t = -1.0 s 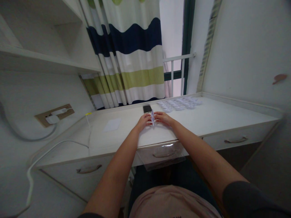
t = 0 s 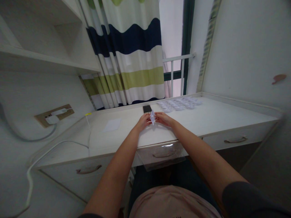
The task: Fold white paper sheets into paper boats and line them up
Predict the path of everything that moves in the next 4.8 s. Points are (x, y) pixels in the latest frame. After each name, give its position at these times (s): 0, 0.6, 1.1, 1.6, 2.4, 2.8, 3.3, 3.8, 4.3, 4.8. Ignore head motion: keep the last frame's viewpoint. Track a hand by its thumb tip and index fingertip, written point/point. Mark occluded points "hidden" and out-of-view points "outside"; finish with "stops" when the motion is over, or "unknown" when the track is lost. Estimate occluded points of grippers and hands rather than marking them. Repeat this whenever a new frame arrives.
white paper boat: (153, 118) (153, 117) (152, 117) (153, 117) (154, 114) (154, 114) (160, 106) (189, 101) (204, 101) (203, 104)
left hand: (151, 117)/(151, 115) (151, 117)/(152, 115) (151, 117)/(151, 115) (151, 117)/(151, 115) (150, 115)/(149, 116) (150, 113)/(149, 115) (156, 107)/(155, 107) (183, 103)/(184, 102) (198, 102)/(199, 102) (198, 104)/(199, 104)
right hand: (153, 116)/(152, 115) (153, 116)/(152, 115) (153, 116)/(151, 115) (153, 116)/(152, 115) (158, 110)/(159, 113) (159, 110)/(159, 112) (166, 103)/(167, 104) (196, 99)/(196, 99) (211, 99)/(211, 99) (208, 102)/(210, 101)

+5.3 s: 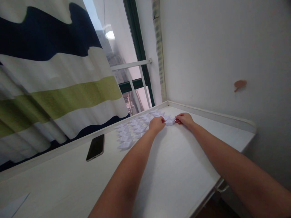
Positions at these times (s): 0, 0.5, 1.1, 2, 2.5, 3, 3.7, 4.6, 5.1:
white paper sheet: (14, 208) (14, 208) (14, 208) (14, 208) (14, 208) (20, 210) (26, 192) (95, 169) (95, 171)
left hand: (164, 124)/(165, 123) (163, 124)/(165, 123) (160, 119)/(161, 119) (88, 153)/(94, 151) outside outside outside (67, 198)/(65, 200) (70, 198)/(68, 198)
right hand: (174, 118)/(176, 118) (174, 118)/(175, 119) (178, 115)/(177, 116) (110, 144)/(107, 143) outside/(11, 217) outside outside/(12, 207) (87, 192)/(98, 185) (90, 190)/(98, 180)

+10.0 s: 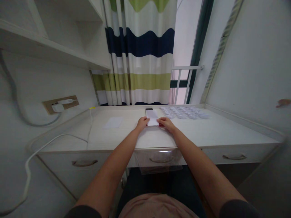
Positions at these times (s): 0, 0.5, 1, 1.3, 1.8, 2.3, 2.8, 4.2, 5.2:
right hand: (156, 121)/(158, 122) (155, 122)/(158, 122) (155, 122)/(157, 122) (156, 122)/(157, 121) (157, 120)/(159, 120) (157, 120)/(159, 119) (158, 119)/(160, 119) (160, 116)/(161, 117) (157, 121)/(159, 122)

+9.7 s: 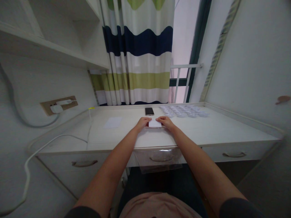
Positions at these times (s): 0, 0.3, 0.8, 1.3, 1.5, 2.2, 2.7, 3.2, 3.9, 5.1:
right hand: (156, 120)/(157, 122) (156, 119)/(159, 122) (155, 120)/(157, 120) (157, 119)/(157, 118) (158, 118)/(158, 117) (157, 119)/(157, 118) (157, 121)/(156, 118) (155, 122)/(155, 121) (156, 120)/(157, 120) (155, 123)/(156, 124)

